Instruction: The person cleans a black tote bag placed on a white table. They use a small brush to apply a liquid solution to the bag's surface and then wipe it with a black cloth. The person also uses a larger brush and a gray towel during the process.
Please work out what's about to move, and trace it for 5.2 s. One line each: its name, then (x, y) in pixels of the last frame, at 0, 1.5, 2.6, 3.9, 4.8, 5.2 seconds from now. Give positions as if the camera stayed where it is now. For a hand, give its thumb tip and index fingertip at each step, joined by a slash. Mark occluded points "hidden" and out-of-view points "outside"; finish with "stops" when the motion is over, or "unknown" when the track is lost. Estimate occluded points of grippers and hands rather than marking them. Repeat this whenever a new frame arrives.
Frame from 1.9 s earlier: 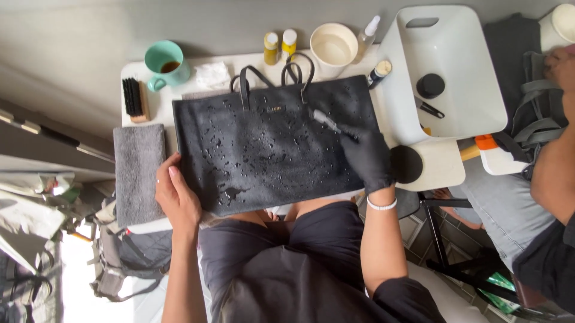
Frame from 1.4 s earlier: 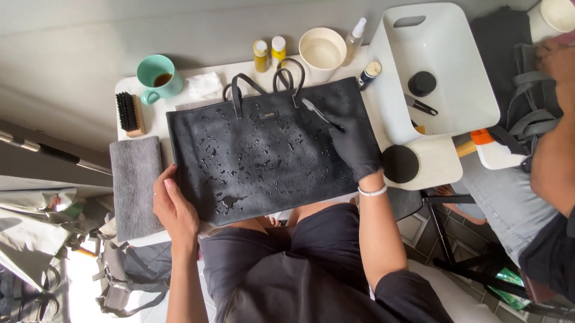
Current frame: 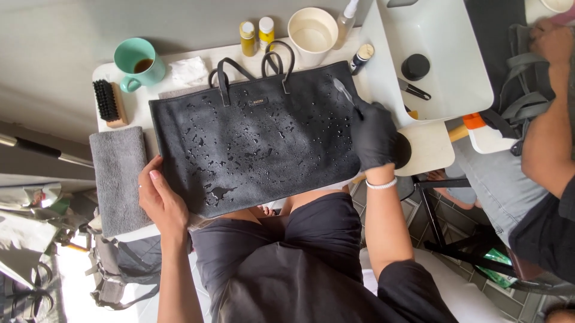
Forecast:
small clear toothbrush: (347, 95) (365, 151) (358, 152) (328, 130) (325, 125) (343, 42)
right hand: (354, 110)/(352, 97) (372, 165)/(369, 155) (370, 174)/(365, 161) (334, 139)/(328, 129) (333, 140)/(331, 125) (356, 55)/(351, 44)

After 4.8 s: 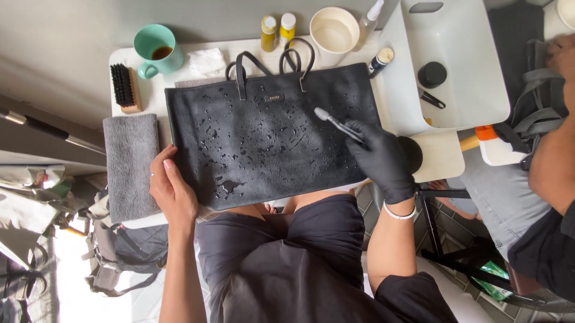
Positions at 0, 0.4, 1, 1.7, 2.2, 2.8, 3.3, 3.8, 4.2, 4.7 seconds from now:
small clear toothbrush: (339, 126) (364, 44) (342, 41) stops
round black sponge pad: (407, 153) (407, 153) (407, 153) (405, 153) (193, 96) (187, 117) (192, 165) (222, 190) (255, 187) (227, 126)
left hand: (163, 161)/(175, 148) (163, 163)/(173, 150) (163, 161)/(174, 148) (170, 158)/(174, 144) (169, 156)/(156, 141) (163, 157)/(148, 138) (157, 156)/(152, 138) (171, 152)/(164, 138) stops
right hand: (346, 141)/(345, 126) (376, 58)/(372, 47) (427, 130)/(428, 120) (398, 160)/(422, 155) (204, 103)/(185, 90) (165, 124)/(174, 115) (185, 182)/(178, 184) (213, 212)/(202, 193) (262, 208)/(248, 197) (228, 138)/(212, 130)

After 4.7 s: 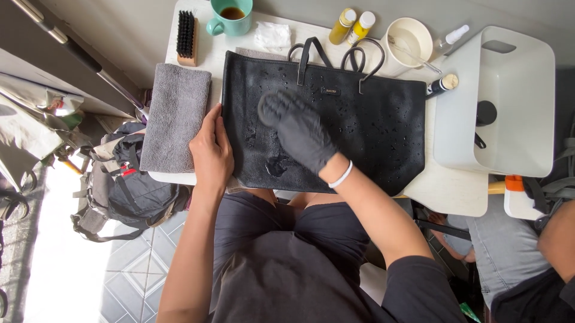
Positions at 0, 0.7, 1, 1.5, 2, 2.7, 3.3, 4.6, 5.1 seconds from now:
round black sponge pad: (278, 108) (250, 113) (264, 153) (321, 171) (376, 175) (370, 137) (287, 164) (320, 125) (383, 163)
right hand: (272, 120)/(258, 107) (241, 128)/(229, 115) (261, 183)/(246, 155) (316, 189)/(304, 171) (373, 190)/(356, 177) (354, 148)/(347, 128) (274, 177)/(269, 158) (308, 138)/(296, 112) (372, 176)/(366, 157)

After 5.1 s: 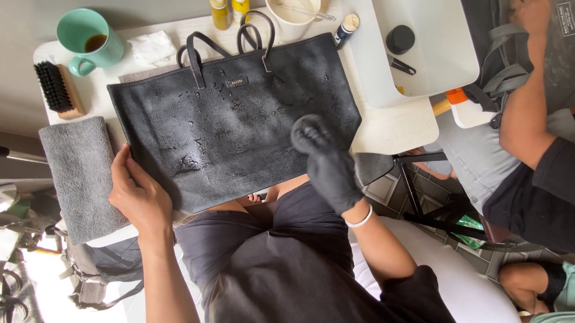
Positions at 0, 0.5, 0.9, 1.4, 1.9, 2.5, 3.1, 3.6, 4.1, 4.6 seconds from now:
round black sponge pad: (311, 134) (317, 52) (285, 82) (251, 83) (229, 99) (183, 108) (198, 162) (232, 120) (242, 139) (220, 70)
left hand: (125, 159)/(124, 146) (126, 163)/(124, 147) (124, 159)/(123, 145) (122, 159)/(121, 146) (124, 161)/(120, 147) (125, 164)/(121, 149) (128, 163)/(121, 147) (136, 164)/(124, 146) (128, 164)/(120, 146) (123, 162)/(119, 146)
right hand: (311, 148)/(298, 132) (313, 62)/(303, 60) (279, 99)/(267, 78) (247, 99)/(238, 73) (229, 120)/(207, 99) (189, 126)/(161, 109) (213, 181)/(183, 172) (238, 139)/(210, 119) (245, 159)/(227, 144) (217, 89)/(197, 68)

